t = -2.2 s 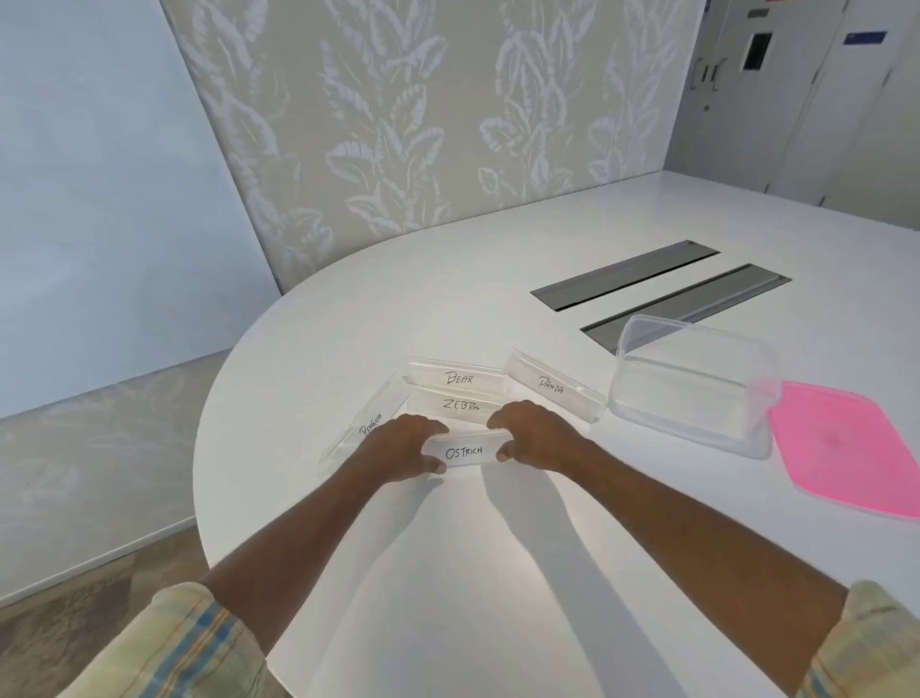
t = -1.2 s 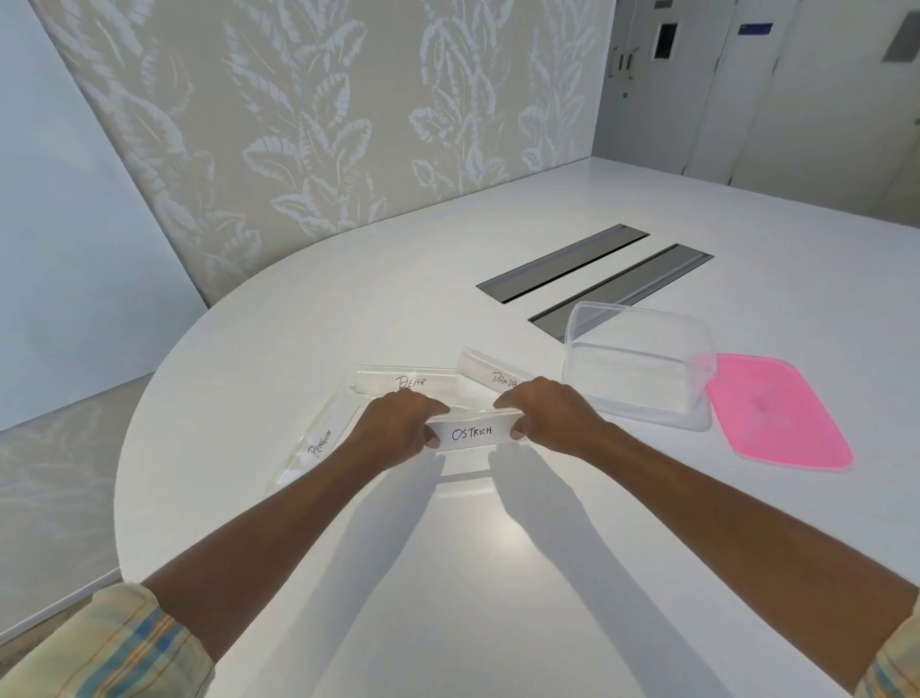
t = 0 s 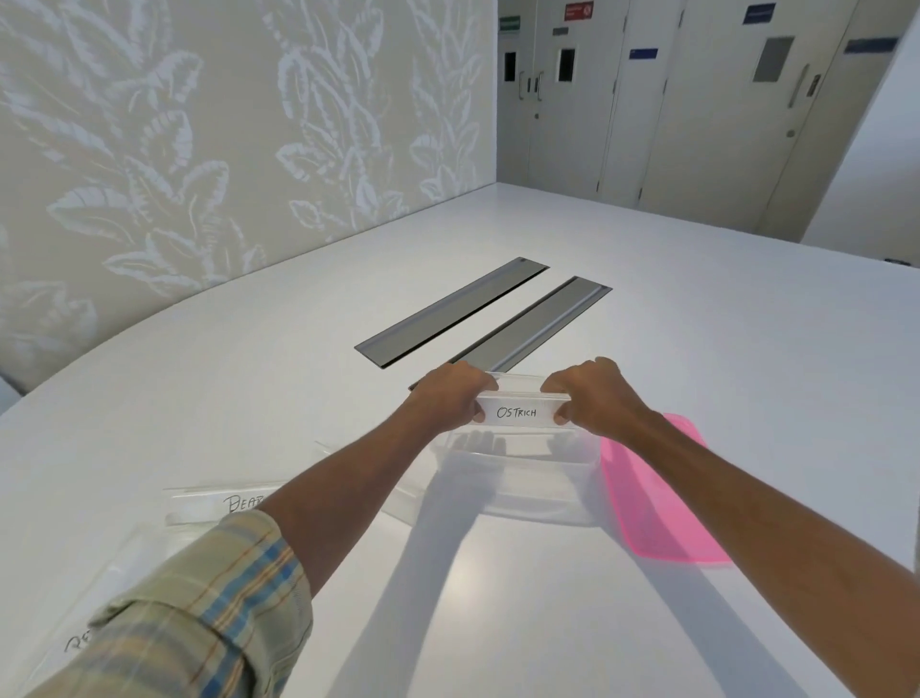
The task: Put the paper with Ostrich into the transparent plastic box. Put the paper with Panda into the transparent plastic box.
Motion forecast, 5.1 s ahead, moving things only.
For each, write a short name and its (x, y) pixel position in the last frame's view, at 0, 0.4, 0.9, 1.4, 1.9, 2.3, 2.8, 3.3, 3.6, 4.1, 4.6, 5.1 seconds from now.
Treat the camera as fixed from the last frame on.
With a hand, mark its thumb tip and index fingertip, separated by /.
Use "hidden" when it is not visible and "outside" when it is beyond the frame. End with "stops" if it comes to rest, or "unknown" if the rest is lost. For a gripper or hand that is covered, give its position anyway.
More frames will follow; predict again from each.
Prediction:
Ostrich paper label in clear holder: (519, 412) (521, 425) (520, 435) (515, 435) (515, 435) (515, 435) (515, 435) (515, 435) (515, 435) (515, 435) (515, 435) hidden
Panda paper label in clear holder: (377, 486) (377, 486) (377, 486) (377, 486) (377, 486) (369, 480) (369, 479) (388, 453) (444, 420) (513, 397) (518, 420) (516, 430)
left hand: (466, 416)/(486, 403) (477, 428)/(494, 411) (479, 435)/(492, 414) (438, 380)/(451, 366) (325, 455)/(350, 428) (314, 469)/(344, 444) (305, 451)/(344, 441) (307, 418)/(349, 417) (357, 397)/(391, 394) (443, 390)/(457, 384) (464, 412)/(469, 402) (466, 420)/(473, 403)
right hand: (563, 420)/(548, 397) (563, 435)/(551, 415) (568, 431)/(551, 417) (547, 389)/(540, 379) (422, 448)/(419, 430) (399, 504)/(414, 489) (401, 502)/(414, 492) (436, 476)/(438, 459) (500, 444)/(493, 423) (570, 416)/(558, 392) (569, 434)/(560, 410) (566, 440)/(556, 416)

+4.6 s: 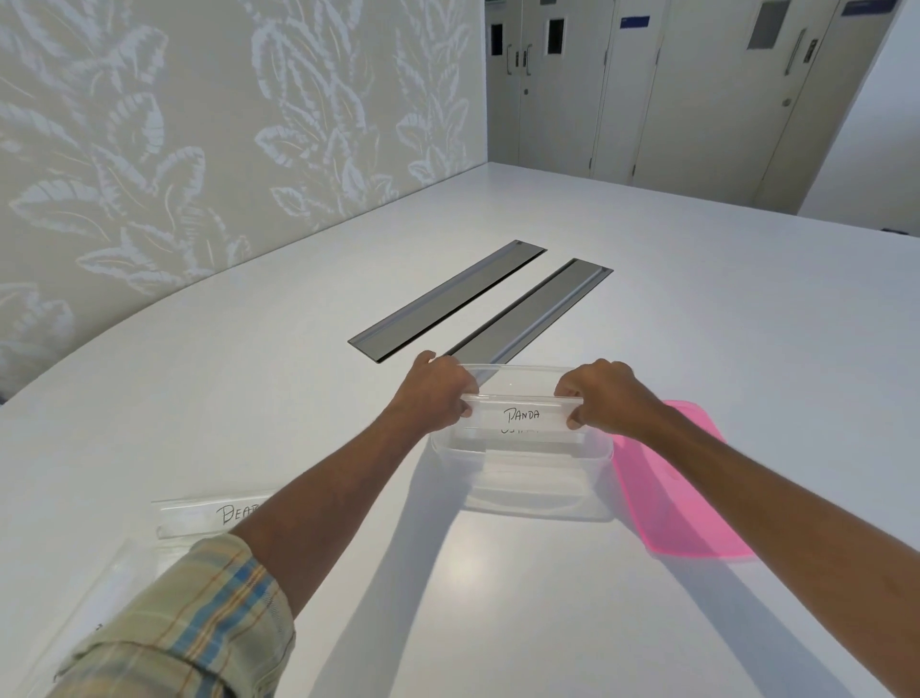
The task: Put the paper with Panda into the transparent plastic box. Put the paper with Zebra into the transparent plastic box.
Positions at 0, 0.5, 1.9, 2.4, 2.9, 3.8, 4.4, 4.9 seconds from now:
Zebra paper label in clear holder: (260, 564) (260, 564) (260, 564) (242, 561) (252, 551) (404, 436) (523, 395) (521, 406)
left hand: (465, 408)/(470, 397) (468, 416)/(474, 398) (177, 555)/(192, 518) (158, 577)/(186, 532) (146, 558)/(191, 526) (300, 448)/(331, 420) (426, 396)/(461, 385) (455, 408)/(467, 387)
right hand: (577, 428)/(567, 402) (574, 433)/(562, 408) (316, 553)/(320, 516) (309, 567)/(309, 534) (326, 549)/(322, 524) (484, 445)/(478, 404) (599, 409)/(593, 380) (582, 412)/(578, 382)

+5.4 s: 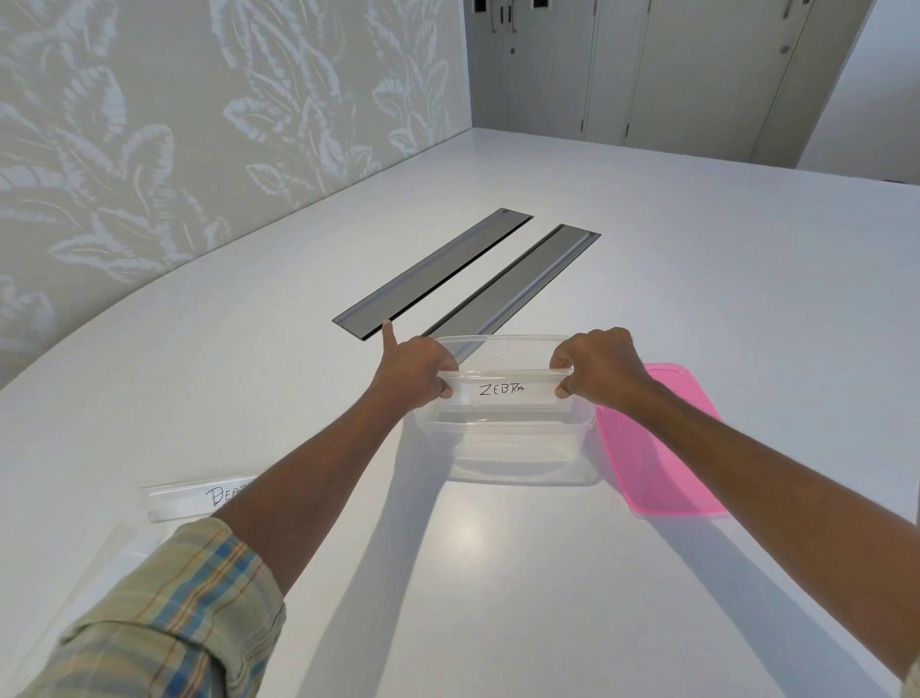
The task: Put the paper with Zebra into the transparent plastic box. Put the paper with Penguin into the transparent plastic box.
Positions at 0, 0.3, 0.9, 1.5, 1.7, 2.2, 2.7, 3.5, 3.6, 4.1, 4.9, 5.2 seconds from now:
Penguin paper label in clear holder: (98, 583) (98, 583) (98, 583) (98, 583) (98, 583) (98, 583) (97, 624) (88, 627) (96, 621) (158, 567) (413, 399) (467, 378)
left hand: (441, 391)/(451, 373) (446, 393)/(452, 371) (422, 356)/(426, 362) (223, 489)/(216, 473) (112, 561)/(102, 537) (9, 687)/outside outside/(13, 689) outside outside (55, 637)/(78, 573) (328, 424)/(366, 399) (391, 393)/(418, 371)
right hand: (559, 395)/(557, 368) (567, 384)/(555, 367) (544, 361)/(547, 351) (340, 450)/(340, 433) (247, 498)/(244, 480) (74, 597)/(64, 568) (127, 572)/(89, 562) (139, 568)/(113, 562) (143, 566)/(117, 555) (214, 542)/(193, 526) (479, 406)/(456, 383) (525, 391)/(511, 365)

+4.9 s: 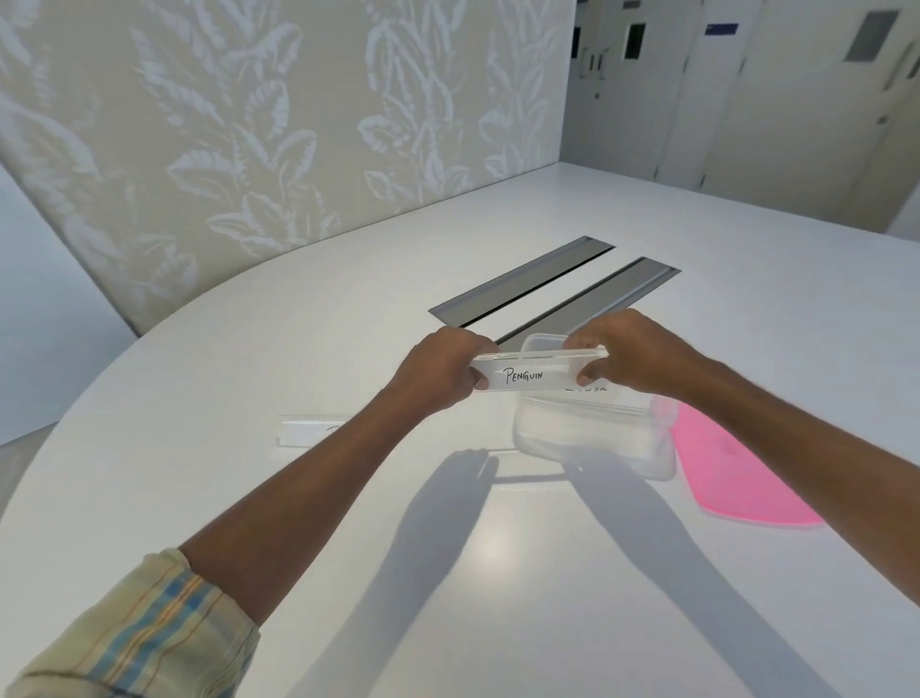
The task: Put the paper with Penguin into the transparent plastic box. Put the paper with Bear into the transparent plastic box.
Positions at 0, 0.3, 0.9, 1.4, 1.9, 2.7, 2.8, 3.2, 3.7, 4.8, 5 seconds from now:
Penguin paper label in clear holder: (529, 373) (574, 365) (594, 389) (590, 408) (587, 425) stops
Bear paper label in clear holder: (323, 430) (323, 430) (323, 430) (323, 430) (323, 430) (323, 430) (323, 430) (323, 430) (343, 430) (363, 405) (387, 390)
left hand: (465, 377)/(495, 364) (514, 364)/(536, 350) (549, 387)/(568, 365) (542, 397)/(542, 392) (548, 415)/(557, 402) (518, 342)/(521, 343) (470, 343)/(475, 343) (308, 390)/(318, 383) (273, 434)/(276, 425) (294, 402)/(299, 389) (314, 385)/(323, 368)
right hand: (591, 385)/(574, 362) (629, 381)/(619, 357) (648, 405)/(633, 374) (652, 416)/(631, 404) (646, 418)/(626, 411) (580, 370)/(584, 362) (554, 367)/(556, 362) (454, 416)/(451, 411) (412, 436)/(406, 420) (439, 413)/(433, 394) (463, 394)/(462, 375)

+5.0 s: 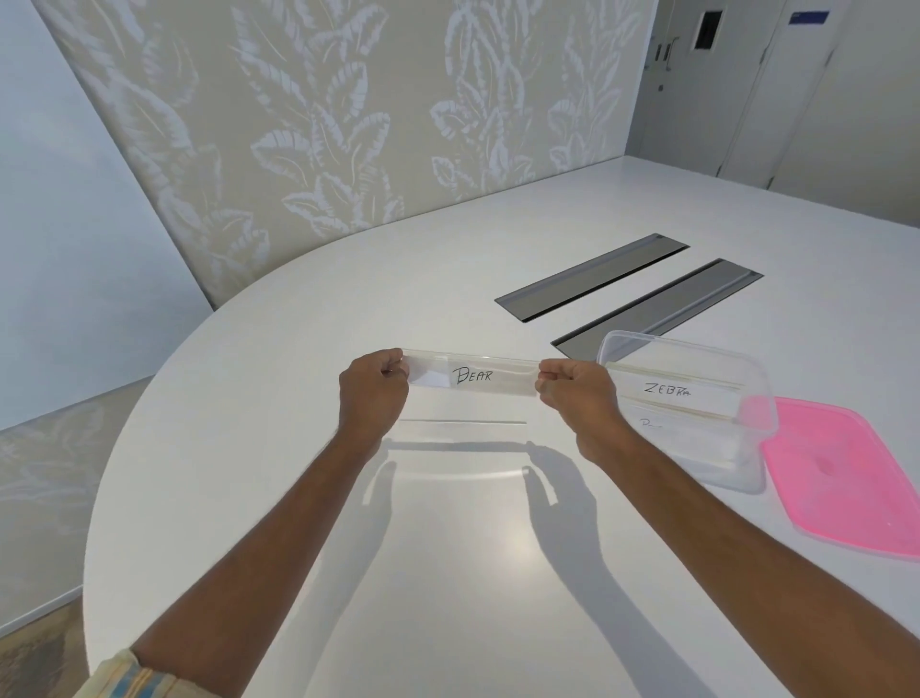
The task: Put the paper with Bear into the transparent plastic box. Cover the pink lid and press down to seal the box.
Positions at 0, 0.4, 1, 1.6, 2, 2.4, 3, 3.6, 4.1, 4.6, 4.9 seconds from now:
Bear paper label in clear holder: (471, 376) (558, 351) (695, 359) (696, 380) (688, 395) (684, 413) (677, 422) stops
pink plastic lid: (838, 472) (838, 472) (838, 472) (838, 472) (838, 472) (838, 472) (838, 472) (838, 472) (838, 472) (863, 475) (884, 456)
left hand: (400, 365)/(408, 349) (485, 338)/(489, 325) (624, 345)/(631, 339) (637, 354)/(633, 351) (625, 377)/(630, 375) (613, 401)/(623, 404) (620, 405)/(635, 402) (731, 392)/(751, 371) (853, 520)/(880, 516) (866, 542)/(865, 521) outside/(911, 488)
right hand: (546, 386)/(545, 367) (637, 361)/(640, 346) (776, 370)/(781, 360) (788, 401)/(783, 396) (808, 427)/(789, 413) (798, 442)/(796, 430) (784, 443)/(762, 435) (843, 434)/(824, 397) outside outside outside

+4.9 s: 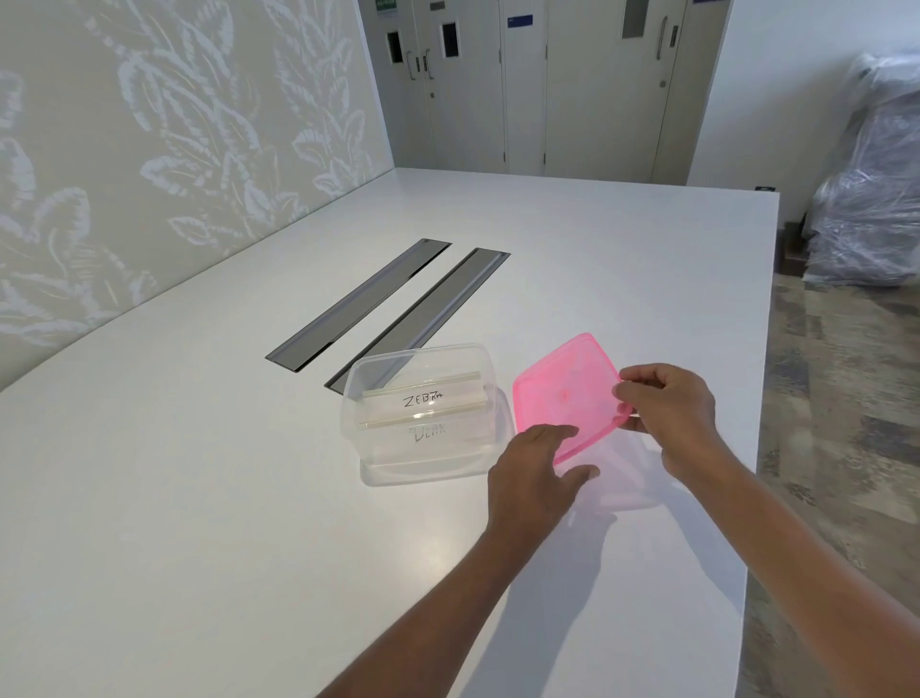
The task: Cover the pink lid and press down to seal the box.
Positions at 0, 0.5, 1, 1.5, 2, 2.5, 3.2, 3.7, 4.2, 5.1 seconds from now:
pink plastic lid: (571, 397) (546, 372) (465, 352) (418, 359) (415, 379) (418, 387) (420, 386) (424, 387) (428, 390) (432, 391)
left hand: (593, 461)/(576, 424) (507, 411)/(512, 400) (384, 386)/(385, 367) (323, 376)/(322, 367) (323, 404)/(323, 393) (333, 410)/(333, 399) (388, 377)/(376, 352) (393, 358)/(370, 361) (375, 338)/(374, 357) (369, 332)/(367, 358)
right hand: (625, 394)/(624, 382) (579, 344)/(578, 342) (548, 357)/(550, 347) (499, 360)/(503, 347) (488, 373)/(492, 361) (488, 381)/(495, 368) (421, 379)/(454, 342) (424, 357)/(460, 350) (432, 330)/(464, 351) (459, 328)/(471, 349)

